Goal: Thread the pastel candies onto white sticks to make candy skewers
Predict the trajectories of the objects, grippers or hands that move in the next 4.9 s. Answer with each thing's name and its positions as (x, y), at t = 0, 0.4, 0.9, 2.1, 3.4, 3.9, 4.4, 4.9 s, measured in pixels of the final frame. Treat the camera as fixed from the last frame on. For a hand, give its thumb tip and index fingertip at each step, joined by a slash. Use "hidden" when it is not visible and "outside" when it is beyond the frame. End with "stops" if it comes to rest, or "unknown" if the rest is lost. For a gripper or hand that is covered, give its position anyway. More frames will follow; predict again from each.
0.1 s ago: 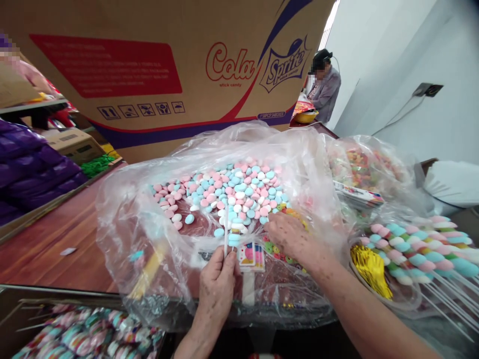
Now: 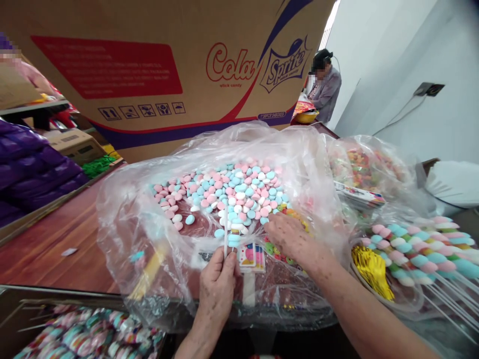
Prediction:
skewer with blue and white candies: hidden hidden (238, 242) (249, 240) (246, 240) (243, 241) (239, 239) (238, 240)
bunch of white sticks: hidden hidden (231, 237) (242, 240) (238, 242) (236, 244) (231, 242) (230, 242)
right hand: (272, 234)/(267, 236) (268, 233)/(267, 241) (264, 234)/(258, 234) (263, 223)/(258, 218) (261, 225)/(253, 223) (255, 232)/(245, 232) (264, 212)/(252, 207) (266, 226)/(256, 217)

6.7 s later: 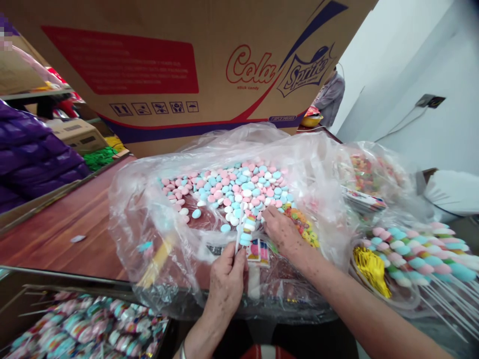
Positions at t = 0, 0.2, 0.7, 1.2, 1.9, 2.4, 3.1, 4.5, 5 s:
skewer with blue and white candies: (247, 233) (246, 234) (253, 233) (257, 235) (257, 233) (256, 233) (252, 232) (264, 222) (471, 216)
bunch of white sticks: (239, 236) (238, 236) (245, 235) (249, 237) (249, 235) (248, 236) (244, 235) (243, 250) (239, 239)
blue oval candy: hidden hidden hidden (271, 207) (270, 208) (263, 216) (256, 220) hidden hidden
right hand: (269, 222)/(262, 222) (267, 224)/(259, 223) (269, 219)/(262, 216) (272, 210)/(271, 206) (271, 213)/(267, 206) (270, 218)/(259, 211) (264, 225)/(251, 215) (259, 227)/(260, 211) (466, 224)/(456, 203)

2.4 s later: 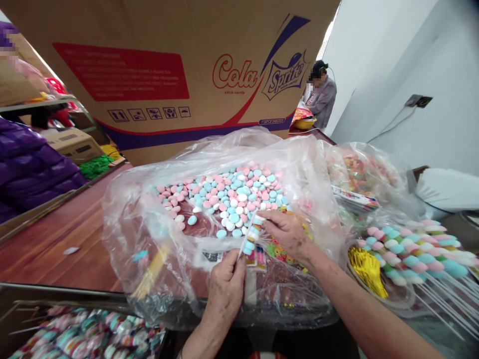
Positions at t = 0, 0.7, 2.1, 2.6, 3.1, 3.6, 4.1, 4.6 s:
skewer with blue and white candies: (252, 238) (248, 237) (259, 226) (461, 214) hidden hidden hidden hidden
bunch of white sticks: (245, 241) (240, 240) (239, 256) (236, 244) (232, 234) (227, 240) stops
right hand: (266, 222)/(255, 215) (259, 230)/(247, 220) (254, 232)/(255, 216) (456, 222)/(446, 202) (431, 217)/(419, 209) (264, 218)/(257, 221) (264, 228)/(261, 229) (249, 234)/(243, 233)

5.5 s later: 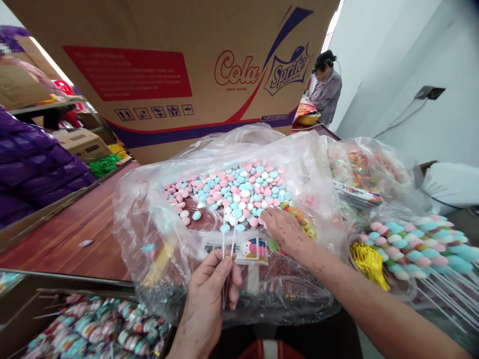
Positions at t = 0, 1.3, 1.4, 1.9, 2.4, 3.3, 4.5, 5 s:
bunch of white sticks: (223, 246) (233, 251) (234, 251) (235, 251) (234, 247) (243, 244) (240, 249) (235, 247)
skewer with pink, white and blue candies: (233, 246) (244, 251) (244, 251) (245, 250) (245, 247) (253, 241) (247, 246) (244, 245)
left hand: (234, 255)/(234, 265) (241, 263)/(241, 275) (241, 263)/(241, 275) (243, 261)/(242, 274) (241, 259)/(240, 275) (244, 259)/(245, 274) (246, 260)/(248, 270) (240, 257)/(243, 264)
right hand: (270, 225)/(262, 222) (270, 229)/(262, 228) (268, 230)/(261, 228) (269, 229)/(261, 227) (269, 225)/(265, 224) (264, 222)/(261, 214) (251, 246)/(242, 239) (283, 220)/(281, 225)

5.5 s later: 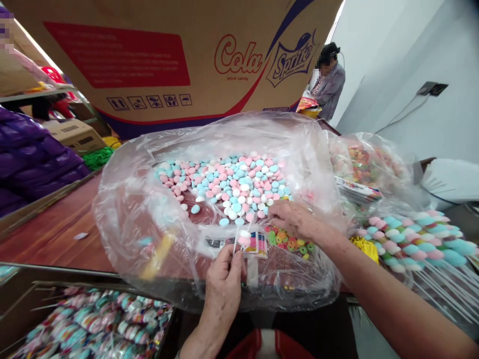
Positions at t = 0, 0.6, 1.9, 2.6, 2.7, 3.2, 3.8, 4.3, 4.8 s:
right hand: (272, 219)/(272, 224) (269, 229)/(267, 232) (264, 222)/(254, 215) (270, 216)/(265, 218) (276, 219)/(272, 221) (272, 220)/(265, 221) (266, 213)/(263, 208) (264, 214)/(259, 205) (262, 217)/(253, 209)

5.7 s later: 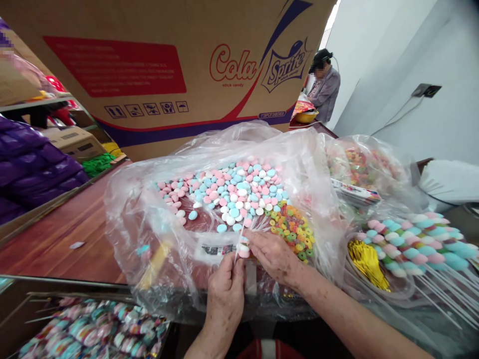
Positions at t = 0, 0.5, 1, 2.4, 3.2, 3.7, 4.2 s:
right hand: (250, 246)/(237, 233) (275, 220)/(273, 223) (268, 239)/(273, 247) (266, 227)/(264, 226) (269, 222)/(268, 219) (268, 227)/(261, 226) (266, 219)/(263, 219)

